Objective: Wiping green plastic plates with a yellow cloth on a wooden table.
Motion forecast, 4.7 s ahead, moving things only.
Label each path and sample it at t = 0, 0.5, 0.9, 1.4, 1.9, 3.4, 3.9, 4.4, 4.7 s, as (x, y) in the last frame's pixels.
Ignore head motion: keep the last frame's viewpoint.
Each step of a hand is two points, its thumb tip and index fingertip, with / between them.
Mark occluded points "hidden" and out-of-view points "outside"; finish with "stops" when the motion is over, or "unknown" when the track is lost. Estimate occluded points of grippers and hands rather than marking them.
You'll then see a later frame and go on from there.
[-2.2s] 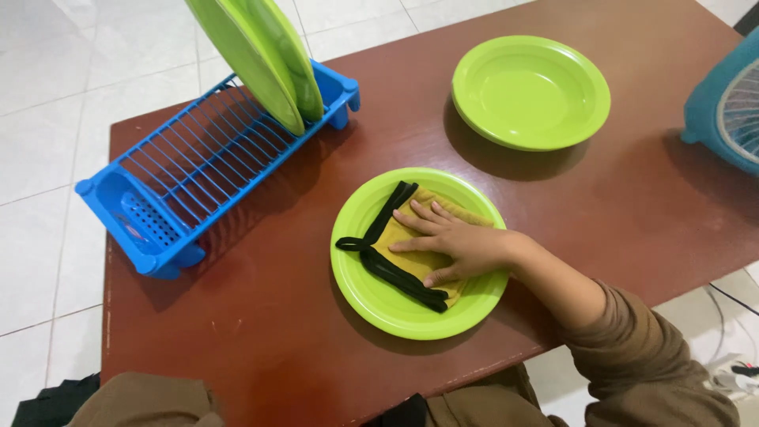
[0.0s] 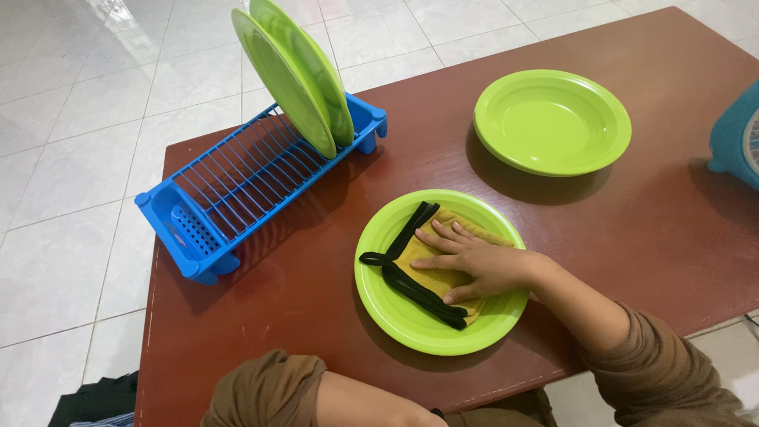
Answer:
yellow cloth with black trim: (436, 266) (436, 266) (436, 266) (436, 266) (436, 266) (436, 266) (436, 266) (432, 241) (441, 305)
right hand: (446, 304)/(411, 265) (450, 304)/(414, 264) (450, 304)/(413, 265) (449, 305)/(414, 265) (445, 301)/(413, 264) outside (468, 307)/(441, 262) (442, 271)/(425, 247) (448, 320)/(420, 296)

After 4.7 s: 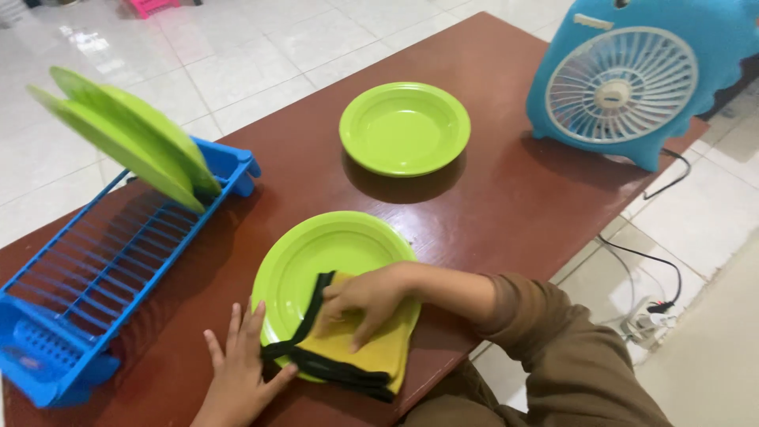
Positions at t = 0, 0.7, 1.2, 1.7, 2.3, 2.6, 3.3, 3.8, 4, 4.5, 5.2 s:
yellow cloth with black trim: (352, 334) (332, 269) (330, 285) (333, 321) (338, 316) (335, 282) (345, 290) (338, 280) (335, 322) (344, 306) (327, 303)
left hand: (297, 370)/(267, 309) (298, 365)/(256, 306) (290, 361)/(254, 308) (292, 364)/(249, 314) (295, 369)/(253, 314) stops
right hand: (360, 348)/(329, 333) (340, 305)/(307, 283) (348, 323)/(311, 301) (353, 345)/(306, 324) (360, 344)/(311, 330) (364, 314)/(313, 293) (369, 327)/(338, 312) (352, 309)/(310, 277) (357, 354)/(311, 342) (368, 333)/(321, 323) (343, 332)/(295, 301)

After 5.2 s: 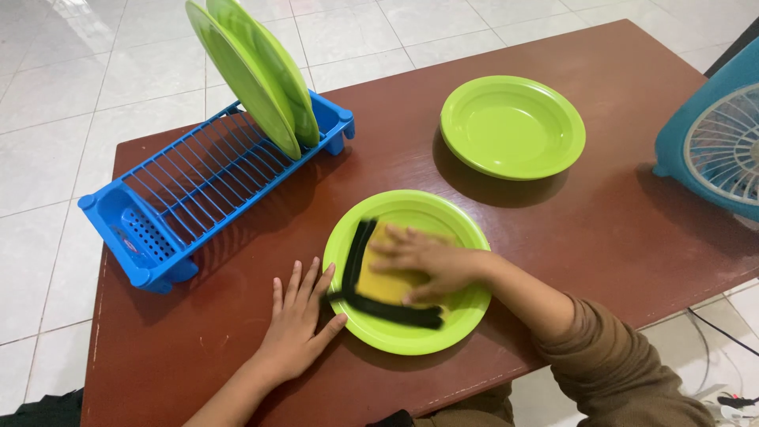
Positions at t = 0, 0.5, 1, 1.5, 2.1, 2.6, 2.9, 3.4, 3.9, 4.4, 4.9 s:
yellow cloth with black trim: (398, 273) (402, 282) (416, 252) (410, 280) (412, 264) (405, 265) (425, 283) (422, 292) (433, 273) (439, 263) (435, 260)
right hand: (407, 305)/(368, 261) (417, 303)/(376, 263) (409, 284)/(381, 245) (413, 306)/(372, 273) (414, 294)/(383, 245) (408, 297)/(377, 251) (442, 318)/(394, 274) (435, 316)/(397, 290) (439, 315)/(399, 270) (446, 303)/(408, 281) (449, 296)/(409, 262)

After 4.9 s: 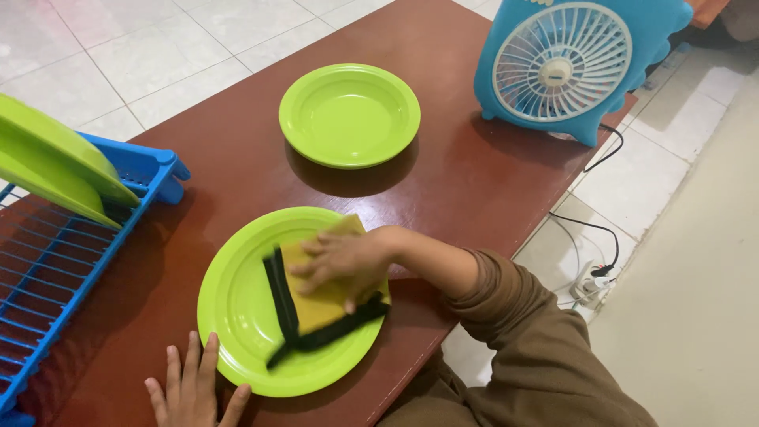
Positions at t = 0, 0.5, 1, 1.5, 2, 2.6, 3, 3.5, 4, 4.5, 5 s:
yellow cloth with black trim: (325, 286) (309, 274) (309, 271) (306, 274) (300, 275) (293, 271) (291, 310) (292, 320) (298, 313) (304, 323) (296, 329)
right hand: (350, 316)/(300, 299) (333, 313)/(282, 288) (331, 308)/(280, 277) (325, 305)/(274, 272) (321, 309)/(268, 272) (307, 305)/(269, 290) (313, 338)/(273, 334) (325, 347)/(278, 346) (327, 340)/(272, 324) (321, 348)/(275, 339) (316, 357)/(275, 358)

